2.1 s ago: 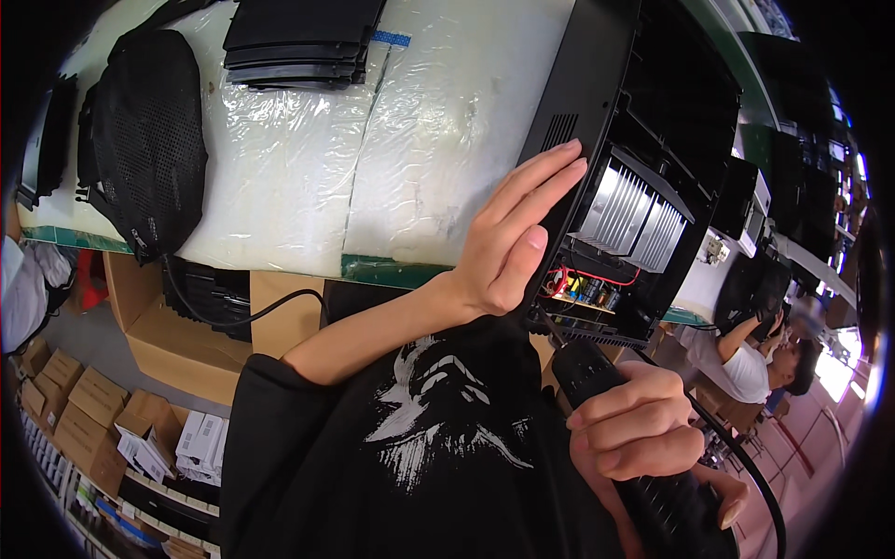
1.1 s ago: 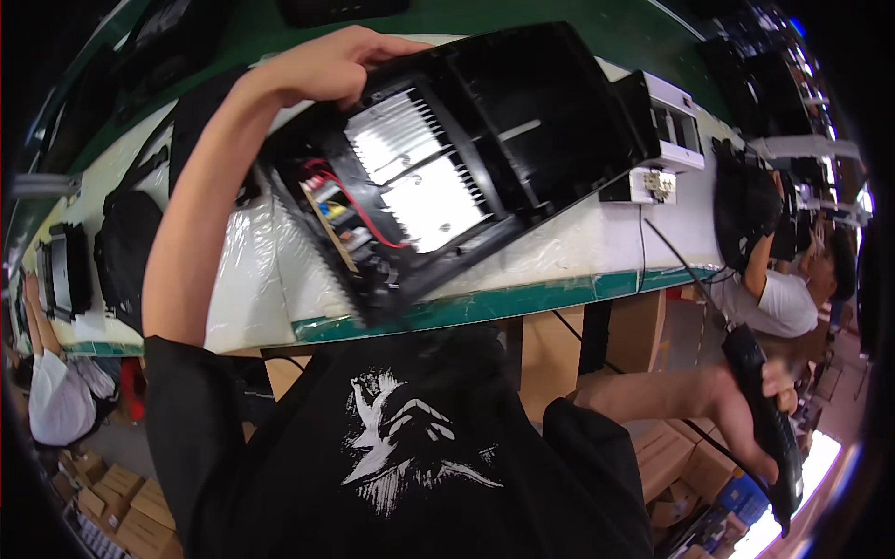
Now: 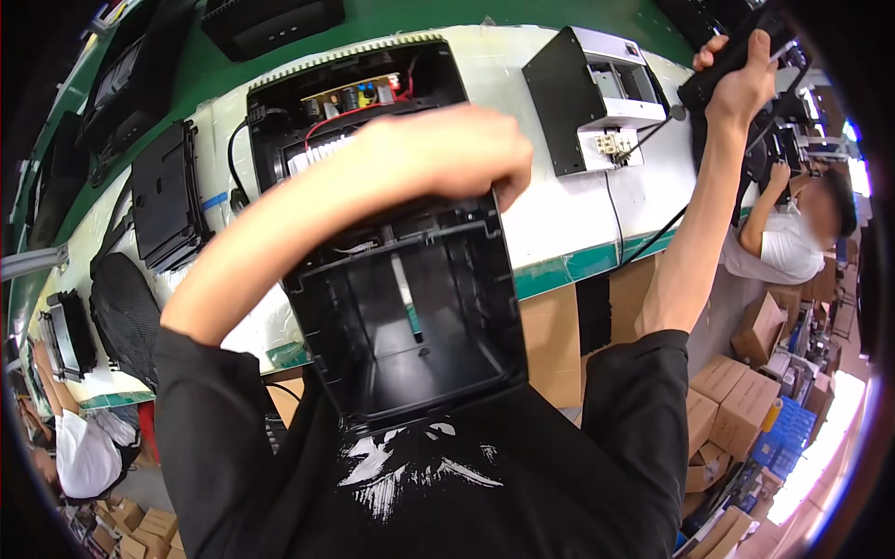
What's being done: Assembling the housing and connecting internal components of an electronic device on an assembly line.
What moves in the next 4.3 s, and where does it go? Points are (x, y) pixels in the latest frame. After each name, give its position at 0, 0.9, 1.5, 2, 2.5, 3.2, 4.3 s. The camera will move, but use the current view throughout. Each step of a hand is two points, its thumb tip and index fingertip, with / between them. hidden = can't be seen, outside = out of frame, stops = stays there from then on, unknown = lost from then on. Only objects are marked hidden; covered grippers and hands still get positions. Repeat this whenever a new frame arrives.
black device housing with heat sinks: (389, 224) (377, 237) (385, 239) (388, 238) (390, 238) (387, 223) (377, 225)
black electric screwdriver: (730, 63) (802, 367) (662, 311) (610, 282) (588, 260) (738, 336) (733, 62)
left hand: (472, 172)/(497, 195) (328, 325)/(278, 242) (320, 339)/(279, 262) unknown

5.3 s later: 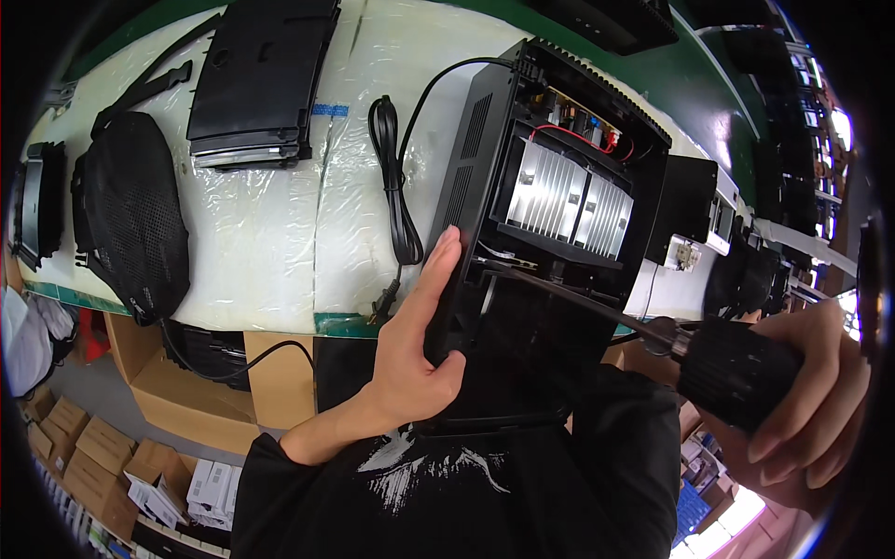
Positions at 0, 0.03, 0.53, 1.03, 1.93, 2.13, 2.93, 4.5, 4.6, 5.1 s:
black device housing with heat sinks: (545, 252) (546, 252) (552, 253) (534, 244) (503, 241) (499, 241) (558, 241) (576, 219) (574, 224) (563, 217)
black electric screwdriver: (776, 391) (772, 386) (708, 351) (645, 359) (612, 379) (662, 412) (756, 390) hidden hidden (695, 448)
left hand: (444, 346)/(455, 241) (445, 346)/(456, 241) (446, 347)/(447, 237) (447, 344)/(459, 239) (458, 341)/(459, 237) (455, 339)/(460, 237) (457, 324)/(462, 218) (475, 289)/(484, 174) (473, 290)/(483, 175) (463, 288)/(469, 171)
right hand: (789, 493)/(794, 461) (786, 493)/(792, 459) (710, 448)/(743, 414) (593, 447)/(626, 396) (556, 411)/(563, 392) (620, 466)/(663, 450) (757, 444)/(770, 378) unknown

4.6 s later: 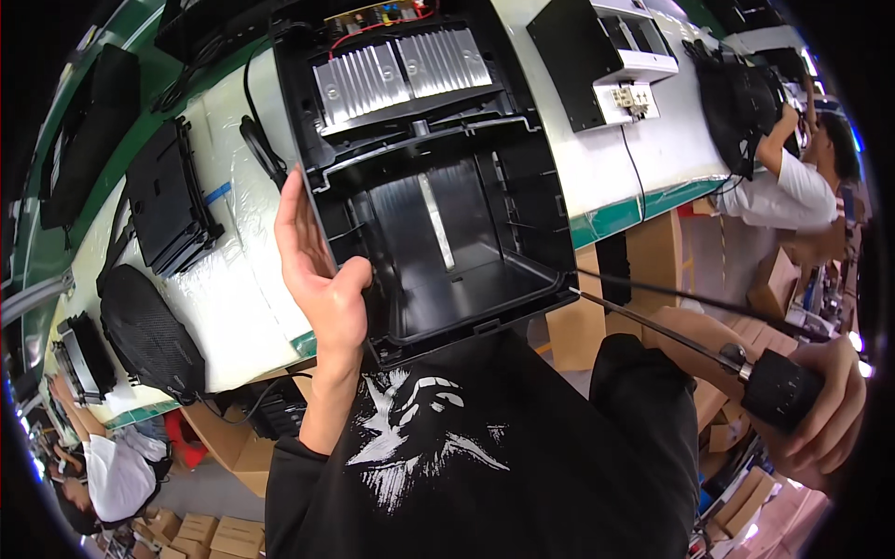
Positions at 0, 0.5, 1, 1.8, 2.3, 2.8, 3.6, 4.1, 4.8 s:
black device housing with heat sinks: (422, 147) (421, 147) (422, 151) (419, 156) (425, 147) (423, 143) (423, 155) (410, 165) (413, 166)
black electric screwdriver: hidden (717, 359) (683, 371) (697, 354) (805, 225) (770, 110) (810, 407) (743, 458) (611, 436)
left hand: (357, 265)/(298, 171) (346, 269)/(286, 176) (347, 268)/(287, 176) (354, 268)/(290, 175) (356, 269)/(297, 174) (361, 268)/(299, 173) (382, 251)/(324, 165) (385, 241)/(326, 166) (383, 241)/(324, 164)

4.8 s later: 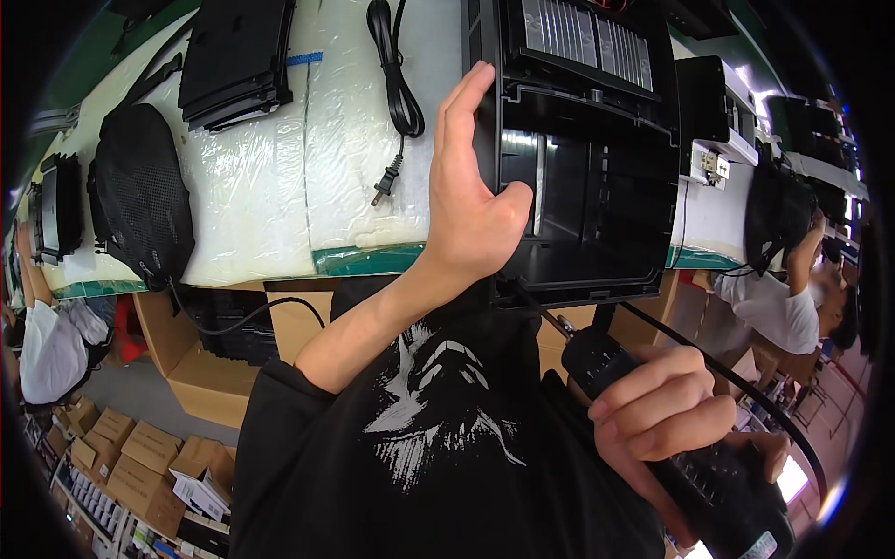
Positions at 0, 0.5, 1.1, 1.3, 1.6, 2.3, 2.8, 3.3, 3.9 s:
black device housing with heat sinks: (576, 123) (569, 116) (574, 104) (580, 119) (574, 114) (550, 121) (567, 27) hidden hidden
black electric screwdriver: (664, 433) (624, 432) (724, 427) (807, 427) (791, 246) (828, 194) stops
left hand: (501, 177)/(488, 73) (508, 187)/(492, 80) (492, 184)/(473, 71) (475, 188)/(469, 72) (469, 187)/(463, 68) (427, 143)/(405, 86) (453, 138)/(463, 61) (437, 24)/outside outside
right hand: (622, 449)/(638, 442) (575, 488)/(584, 443) (716, 534)/(794, 444) unknown

